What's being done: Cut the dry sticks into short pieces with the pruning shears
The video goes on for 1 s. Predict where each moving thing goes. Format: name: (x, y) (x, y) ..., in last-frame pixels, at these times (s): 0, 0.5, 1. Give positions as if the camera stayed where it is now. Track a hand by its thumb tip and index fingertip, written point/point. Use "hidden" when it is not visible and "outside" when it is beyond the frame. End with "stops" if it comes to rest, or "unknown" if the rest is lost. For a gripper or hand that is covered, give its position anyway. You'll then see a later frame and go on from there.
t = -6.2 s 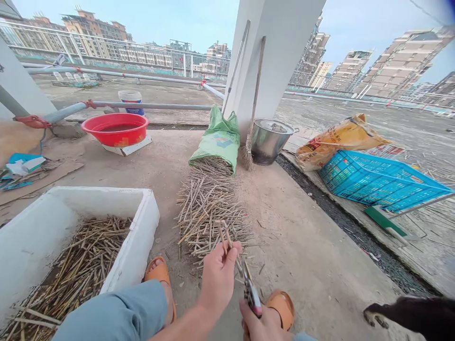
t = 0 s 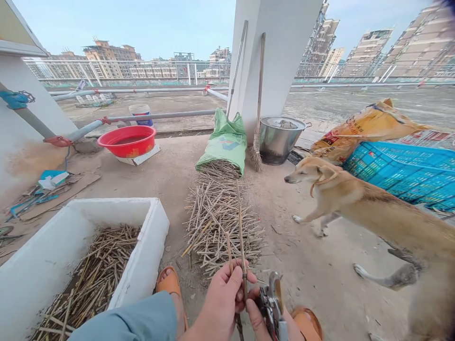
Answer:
small bunch of dry sticks: (238, 263) (186, 246) (203, 264)
left hand: (244, 265)/(248, 268) (196, 246)/(198, 243) (204, 253)/(205, 246)

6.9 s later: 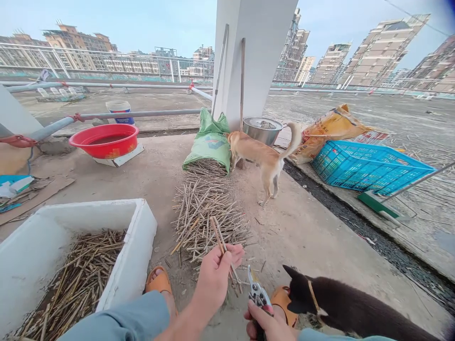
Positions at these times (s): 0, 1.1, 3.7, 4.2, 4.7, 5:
pruning shears: (258, 294) (264, 280) hidden hidden (262, 297) (263, 295)
small bunch of dry sticks: (224, 250) (241, 269) (220, 254) stops
left hand: (235, 250)/(237, 251) (249, 283)/(248, 292) (219, 241)/(223, 239) stops
right hand: (246, 297)/(247, 320) (258, 279)/(250, 299) unknown

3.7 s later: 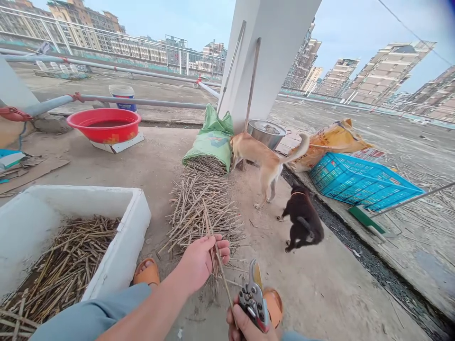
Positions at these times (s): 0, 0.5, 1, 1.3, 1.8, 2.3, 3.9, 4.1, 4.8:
pruning shears: hidden hidden (254, 297) (255, 295) (256, 297) (258, 298) (251, 283) (259, 258) (248, 291)
small bunch of dry sticks: (215, 251) (216, 251) (217, 253) (217, 252) (217, 251) (218, 249) (223, 235) (231, 252) (203, 244)
left hand: (216, 238)/(219, 237) (217, 238)/(220, 237) (217, 239)/(221, 237) (216, 237)/(221, 237) (217, 238)/(222, 237) (217, 238)/(222, 237) (226, 246)/(229, 253) (224, 267)/(226, 274) (201, 233)/(205, 233)

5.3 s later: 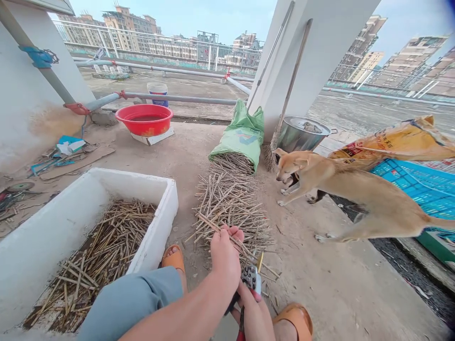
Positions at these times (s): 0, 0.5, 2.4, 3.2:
small bunch of dry sticks: (232, 241) (233, 244) (248, 239) (253, 247)
left hand: (224, 230)/(226, 227) (227, 232)/(229, 232) (256, 230)/(257, 232) (266, 243)/(265, 244)

